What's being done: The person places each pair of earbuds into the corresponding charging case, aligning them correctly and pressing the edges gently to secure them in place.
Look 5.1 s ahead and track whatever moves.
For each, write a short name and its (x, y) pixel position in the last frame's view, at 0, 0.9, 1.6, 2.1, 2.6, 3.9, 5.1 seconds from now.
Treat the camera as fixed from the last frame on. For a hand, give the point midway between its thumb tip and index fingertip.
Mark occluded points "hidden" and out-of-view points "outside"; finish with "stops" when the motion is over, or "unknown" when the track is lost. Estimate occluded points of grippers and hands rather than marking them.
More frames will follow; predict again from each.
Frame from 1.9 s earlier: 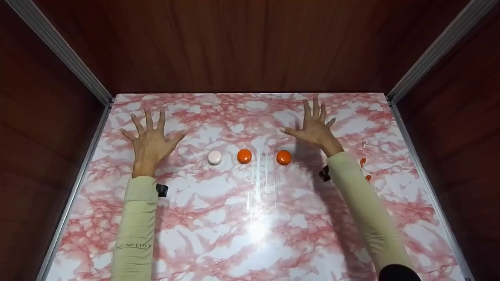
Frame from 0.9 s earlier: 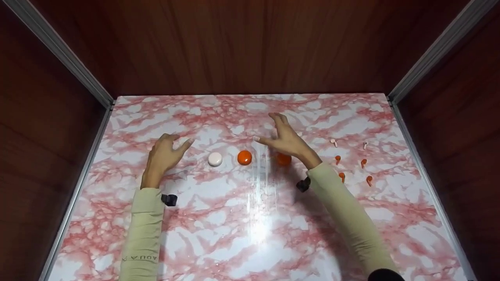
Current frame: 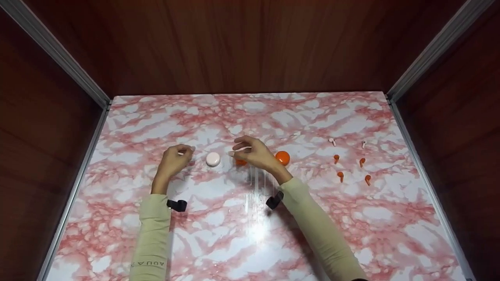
pale pink charging case: (212, 159) (212, 159) (212, 159) (212, 160) (213, 159) (248, 165) (264, 174)
left hand: (198, 146) (207, 151) (211, 153) (211, 155) (213, 155) (253, 163) (268, 171)
right hand: (236, 146) (222, 158) (219, 159) (218, 160) (221, 158) (258, 163) (271, 166)

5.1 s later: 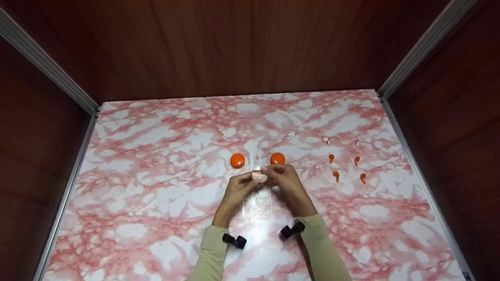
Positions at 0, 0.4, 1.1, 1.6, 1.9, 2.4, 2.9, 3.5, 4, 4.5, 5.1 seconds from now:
right hand: (266, 168) (270, 169) (282, 162) (303, 152) (316, 141) (325, 134) (329, 130) (329, 131) (326, 139) stops

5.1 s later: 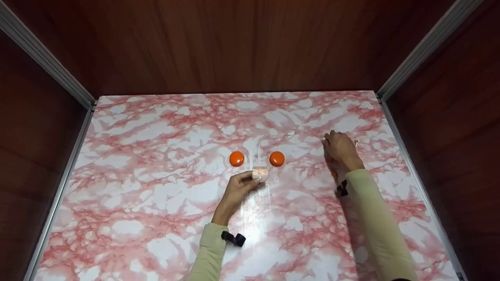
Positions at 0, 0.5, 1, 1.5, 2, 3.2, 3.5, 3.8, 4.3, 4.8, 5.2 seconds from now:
pale pink earbud: (324, 139) (322, 141) (316, 137) (305, 140) (296, 144) (269, 159) (264, 164) (260, 168) hidden hidden hidden
right hand: (327, 139) (324, 138) (318, 136) (306, 137) (297, 142) (272, 157) (267, 162) (262, 165) stops

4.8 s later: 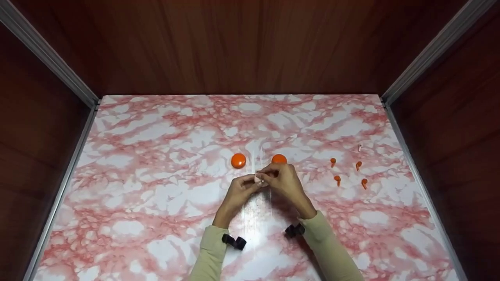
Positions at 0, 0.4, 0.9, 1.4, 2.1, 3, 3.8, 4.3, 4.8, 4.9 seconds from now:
right hand: (261, 172) (261, 171) (264, 170) (279, 161) (310, 149) (350, 140) (357, 139) (360, 145) stops

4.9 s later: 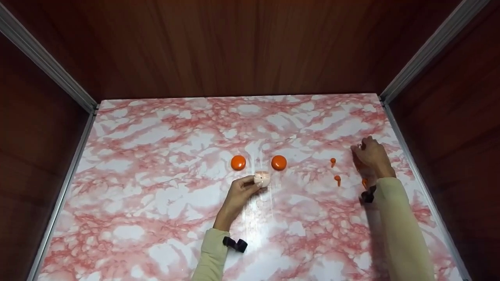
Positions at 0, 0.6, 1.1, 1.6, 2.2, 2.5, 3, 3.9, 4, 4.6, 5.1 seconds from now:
pale pink earbud: (360, 146) (358, 146) (347, 144) (327, 149) (306, 157) (299, 159) (290, 161) (272, 171) (271, 171) (267, 174) hidden
right hand: (360, 144) (360, 144) (348, 144) (328, 147) (307, 156) (299, 159) (291, 160) (274, 169) (274, 169) (271, 171) (272, 174)

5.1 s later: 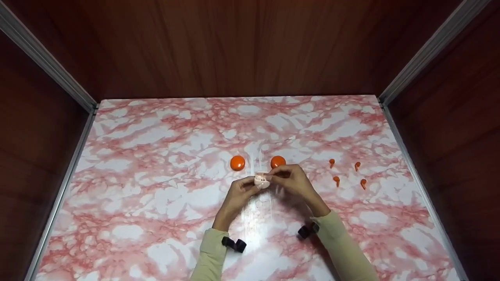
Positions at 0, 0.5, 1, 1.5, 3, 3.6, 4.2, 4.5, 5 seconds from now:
pale pink charging case: (262, 181) (262, 181) (262, 180) (262, 180) (240, 175) (221, 170) (206, 166) (203, 163) (202, 163)
left hand: (266, 180) (266, 179) (266, 179) (265, 179) (244, 173) (224, 166) (207, 161) (204, 160) (202, 159)
right hand: (271, 174) (274, 171) (270, 170) (269, 170) (247, 172) (229, 168) (213, 164) (210, 162) (209, 161)

